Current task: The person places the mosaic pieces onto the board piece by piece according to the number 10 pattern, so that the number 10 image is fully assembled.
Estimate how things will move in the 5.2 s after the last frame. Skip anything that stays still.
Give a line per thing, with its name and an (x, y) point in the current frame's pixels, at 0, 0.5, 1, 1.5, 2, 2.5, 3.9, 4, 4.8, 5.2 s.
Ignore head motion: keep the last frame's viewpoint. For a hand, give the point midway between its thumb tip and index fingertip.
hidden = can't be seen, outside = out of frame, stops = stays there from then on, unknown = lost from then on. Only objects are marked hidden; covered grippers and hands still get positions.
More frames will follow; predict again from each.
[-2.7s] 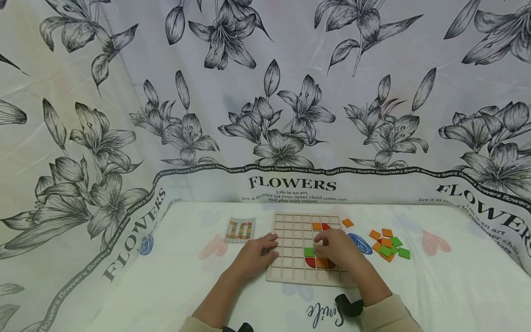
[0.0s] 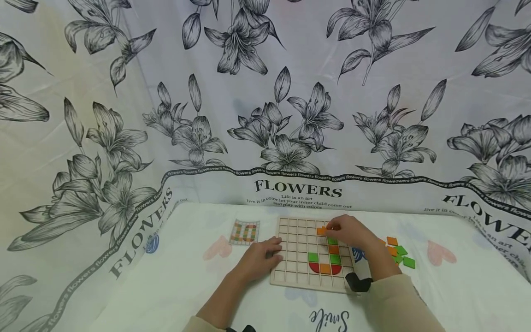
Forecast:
orange square tile: (329, 231) (313, 244) stops
green square tile: (391, 259) (391, 259) (391, 259) (391, 259) (391, 259) (391, 257) (320, 234) (316, 236) (311, 239) (311, 238)
right hand: (321, 234) (308, 248) (308, 249) (334, 235) (382, 239) (390, 253) (313, 239) (309, 240) stops

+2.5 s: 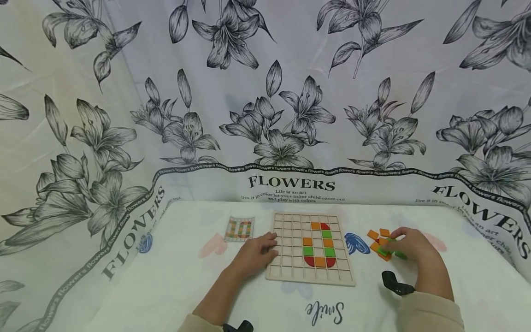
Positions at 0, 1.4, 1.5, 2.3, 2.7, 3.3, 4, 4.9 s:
green square tile: (383, 249) (314, 229) (310, 230) (305, 234) stops
red quarter-circle tile: hidden (380, 241) (380, 241) (380, 241) (380, 241) (380, 241) (379, 235) (308, 222)
right hand: (382, 245) (307, 233) (303, 235) (301, 235) (302, 234) (359, 230) (374, 240) (305, 227)

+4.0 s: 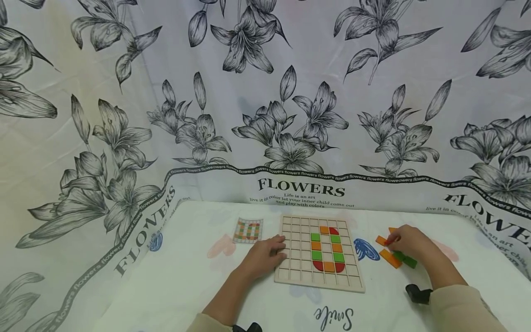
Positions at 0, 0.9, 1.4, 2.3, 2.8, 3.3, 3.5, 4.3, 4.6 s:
red quarter-circle tile: (390, 242) (318, 226) stops
orange square tile: (392, 230) (392, 230) (392, 230) (392, 230) (393, 229) (390, 230) (388, 231) (324, 223) (302, 221)
right hand: (384, 247) (314, 231) (311, 233) (327, 223) (388, 225) unknown

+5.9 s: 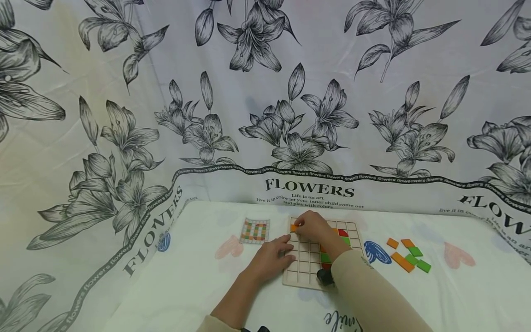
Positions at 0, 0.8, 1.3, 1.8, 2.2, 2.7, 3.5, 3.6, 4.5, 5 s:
green square tile: (415, 252) (415, 252) (414, 251) (413, 250) (412, 250) (408, 248) (394, 250) (392, 250) (380, 253) (379, 251)
right hand: (289, 230) (309, 221) (387, 231) unknown

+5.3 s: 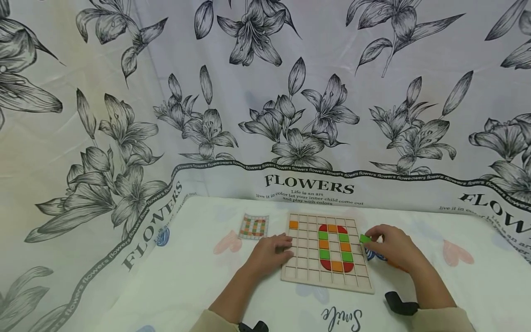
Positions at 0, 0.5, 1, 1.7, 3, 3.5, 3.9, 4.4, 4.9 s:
green square tile: (365, 240) (309, 226) (302, 224) stops
orange square tile: (389, 238) (389, 238) (389, 238) hidden (383, 241) (344, 235) (306, 231) stops
right hand: (359, 243) (304, 230) (297, 226) (363, 228) (378, 244) (338, 237) (299, 235) (297, 237) (325, 233)

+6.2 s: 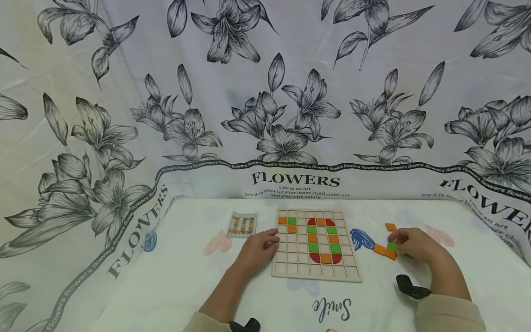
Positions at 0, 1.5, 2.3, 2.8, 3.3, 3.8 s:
green square tile: (392, 245) (380, 236) (381, 235) (378, 236) (350, 230) (292, 235)
right hand: (390, 246) (377, 239) (377, 238) (375, 240) (344, 234) (286, 241)

